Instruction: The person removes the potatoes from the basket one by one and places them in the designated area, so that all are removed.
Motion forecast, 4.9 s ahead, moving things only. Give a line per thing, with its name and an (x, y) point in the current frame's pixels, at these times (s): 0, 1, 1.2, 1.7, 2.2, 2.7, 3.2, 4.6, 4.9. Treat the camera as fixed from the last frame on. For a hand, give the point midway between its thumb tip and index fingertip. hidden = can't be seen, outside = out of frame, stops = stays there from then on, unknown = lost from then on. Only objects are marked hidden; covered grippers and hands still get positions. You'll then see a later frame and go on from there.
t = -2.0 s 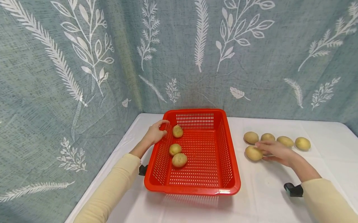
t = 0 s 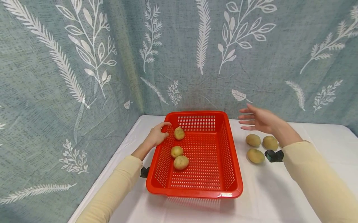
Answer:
right hand: (234, 107) (192, 110) (188, 112) (181, 119) (176, 123) (174, 132) (168, 143) (169, 147) (171, 144)

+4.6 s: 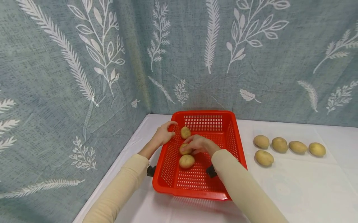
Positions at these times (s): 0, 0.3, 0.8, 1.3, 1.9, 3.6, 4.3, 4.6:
round yellow potato: (185, 149) (188, 147) (188, 142) (198, 131) (216, 121) hidden (288, 151) (287, 157)
right hand: (175, 146) (178, 143) (179, 138) (187, 127) (206, 118) unknown

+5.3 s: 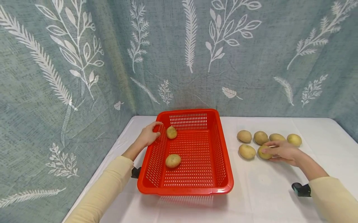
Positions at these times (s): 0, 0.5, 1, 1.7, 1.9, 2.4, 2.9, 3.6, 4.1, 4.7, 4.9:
right hand: (253, 147) (253, 145) (266, 139) (260, 123) (255, 119) (235, 110) (221, 104) (194, 108) (181, 115) (170, 124) (167, 127)

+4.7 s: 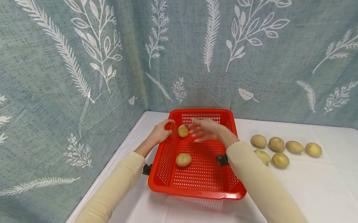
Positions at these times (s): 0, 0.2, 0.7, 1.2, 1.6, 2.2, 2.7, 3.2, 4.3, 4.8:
large oval potato: (183, 160) (183, 160) (183, 160) (183, 160) (183, 160) (184, 160) (183, 160) (186, 158) (189, 139) (195, 128)
right hand: (183, 123) (180, 125) (176, 130) (174, 141) (172, 154) (173, 158) (173, 159) (174, 157) (179, 136) (185, 124)

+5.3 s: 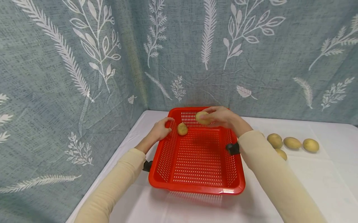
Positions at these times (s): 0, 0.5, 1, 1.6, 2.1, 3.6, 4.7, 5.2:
large oval potato: (204, 118) (220, 112) (238, 114) (266, 122) (283, 130) (299, 157) stops
right hand: (194, 114) (210, 108) (227, 110) (256, 117) (270, 126) (284, 152) (285, 152) (290, 149)

